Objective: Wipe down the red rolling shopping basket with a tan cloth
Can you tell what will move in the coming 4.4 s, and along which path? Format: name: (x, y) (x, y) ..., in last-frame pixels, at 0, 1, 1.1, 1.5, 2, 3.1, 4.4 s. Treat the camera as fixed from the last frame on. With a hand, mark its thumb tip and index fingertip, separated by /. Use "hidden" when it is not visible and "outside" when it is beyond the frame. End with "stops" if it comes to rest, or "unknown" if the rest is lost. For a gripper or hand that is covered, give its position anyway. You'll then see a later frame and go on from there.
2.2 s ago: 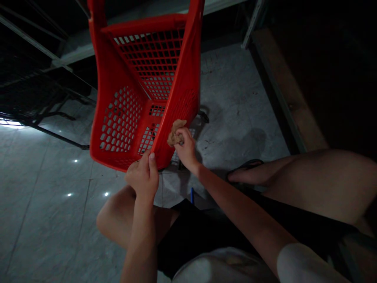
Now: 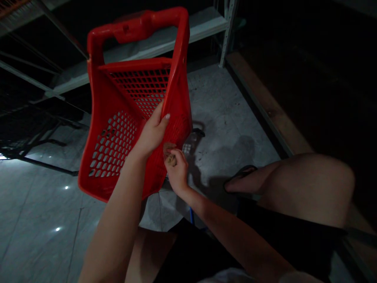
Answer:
red rolling shopping basket: (135, 114) (134, 110) (133, 107) (129, 104) (125, 106) (115, 98) (133, 140)
tan cloth: (170, 154) (177, 123) (180, 108) (165, 165) (174, 108) (160, 106) (191, 186)
left hand: (171, 112)/(169, 98) (167, 109)/(170, 97) (167, 107)/(171, 96) (158, 98)/(160, 87) (154, 99)/(157, 87) (137, 93)/(140, 85) (132, 109)/(149, 94)
right hand: (169, 154)/(167, 150) (178, 124)/(177, 120) (180, 114)/(179, 108) (162, 167)/(161, 167) (175, 110)/(173, 105) (163, 107)/(160, 104) (187, 189)/(182, 188)

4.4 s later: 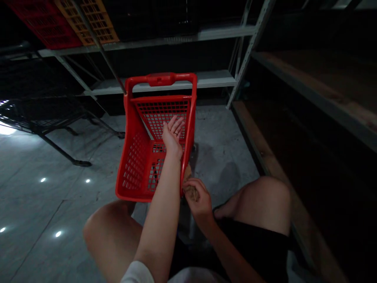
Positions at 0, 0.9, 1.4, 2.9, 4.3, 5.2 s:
red rolling shopping basket: (156, 141) (163, 156) (172, 153) (181, 141) (186, 134) (195, 135)
tan cloth: (190, 186) (200, 144) (215, 217) (153, 216) (183, 189) (177, 157)
left hand: (164, 122)/(177, 115) (196, 143)/(199, 134) (211, 234)/(228, 225) (172, 229)/(180, 208) (185, 213)/(194, 201) (216, 188)/(218, 186)
right hand: (186, 187)/(183, 184) (208, 133)/(204, 130) (196, 129)/(198, 113) (205, 120)/(205, 109) (194, 177)/(198, 179) (227, 173)/(230, 178)

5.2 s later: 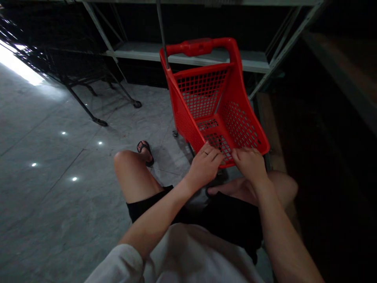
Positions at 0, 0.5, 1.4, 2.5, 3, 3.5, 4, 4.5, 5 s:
red rolling shopping basket: (212, 110) (216, 115) (201, 115) (185, 117) (190, 117) (190, 119) (191, 116) (192, 115) (182, 103)
tan cloth: (190, 126) (190, 114) (178, 115) (158, 125) (153, 118) (149, 110) (145, 104) (157, 114) (197, 143)
left hand: (220, 159)/(222, 158) (188, 106)/(189, 107) (173, 112)/(175, 110) (154, 132)/(150, 122) (139, 115)/(132, 105) unknown
right hand: (233, 151)/(234, 157) (226, 158)/(224, 168) (230, 144)/(230, 152) (215, 153)/(212, 152) (218, 155)/(214, 154) (220, 155)/(215, 155) (217, 155)/(213, 156) (217, 154)/(214, 156) (205, 144)/(206, 146)

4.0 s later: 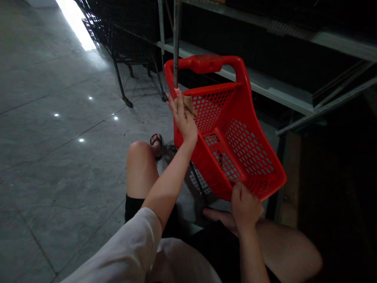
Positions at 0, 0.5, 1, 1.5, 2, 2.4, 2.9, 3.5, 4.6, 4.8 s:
red rolling shopping basket: (224, 134) (225, 133) (220, 117) (222, 114) (245, 122) (238, 122) (229, 117) (231, 119) (219, 119) (223, 120)
tan cloth: (188, 106) (195, 120) (225, 165) (220, 158) (236, 180) (264, 198) (216, 177) (265, 171) (239, 172) (249, 167)
left hand: (185, 111)/(179, 89) (187, 119)/(184, 101) (216, 164)/(221, 147) (217, 163)/(222, 147) (233, 188)/(233, 158) (226, 156)/(225, 152) (215, 141)/(205, 148) (213, 142)/(204, 149) (203, 139)/(193, 146) (213, 149)/(203, 153)
right hand: (239, 185)/(232, 182) (239, 184)/(232, 183) (230, 168)/(227, 169) (221, 158)/(216, 151) (236, 186)/(236, 165) (252, 193)/(267, 190) (213, 179)/(210, 175) (256, 175)/(264, 172) (237, 172)/(242, 172) (246, 168)/(251, 169)

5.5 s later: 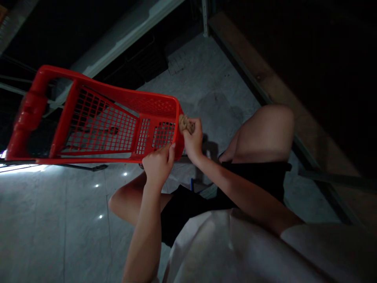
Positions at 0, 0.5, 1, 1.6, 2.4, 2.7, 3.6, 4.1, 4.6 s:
red rolling shopping basket: (112, 123) (114, 122) (118, 122) (119, 123) (106, 123) (106, 123) (116, 121) (129, 120) (128, 119)
tan cloth: (186, 124) (188, 110) (185, 147) (182, 155) (186, 140) (182, 148) (189, 116) (202, 121) (189, 133)
left hand: (173, 145)/(171, 152) (171, 147)/(169, 155) (171, 147)/(169, 153) (171, 143)/(168, 152) (175, 137)/(175, 137) (142, 155)/(144, 150) (167, 111)/(168, 111) (183, 105)/(189, 100) (165, 117)/(169, 113)
right hand: (185, 131)/(186, 125) (186, 113)/(187, 108) (182, 148)/(185, 145) (181, 155)/(183, 151) (183, 143)/(187, 136) (181, 154)/(185, 148) (187, 119)/(187, 112) (199, 123)/(200, 117) (190, 134)/(188, 130)

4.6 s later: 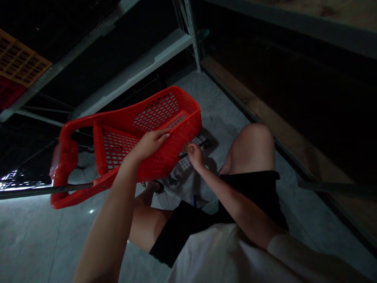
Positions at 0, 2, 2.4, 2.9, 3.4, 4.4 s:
red rolling shopping basket: (138, 138) (118, 144) (115, 146) (113, 152) (108, 152) (107, 157)
tan cloth: (188, 149) (177, 127) (154, 160) (161, 127) (130, 167) (151, 178)
left hand: (168, 135)/(171, 132) (139, 148)/(141, 151) (137, 147)/(139, 152) (136, 146)/(136, 155) (121, 160)/(129, 162) (116, 169)/(115, 173)
right hand: (189, 149)/(187, 146) (180, 130)/(177, 124) (158, 164)/(152, 160) (162, 131)/(162, 125) (133, 168)/(125, 163) (156, 183)/(152, 185)

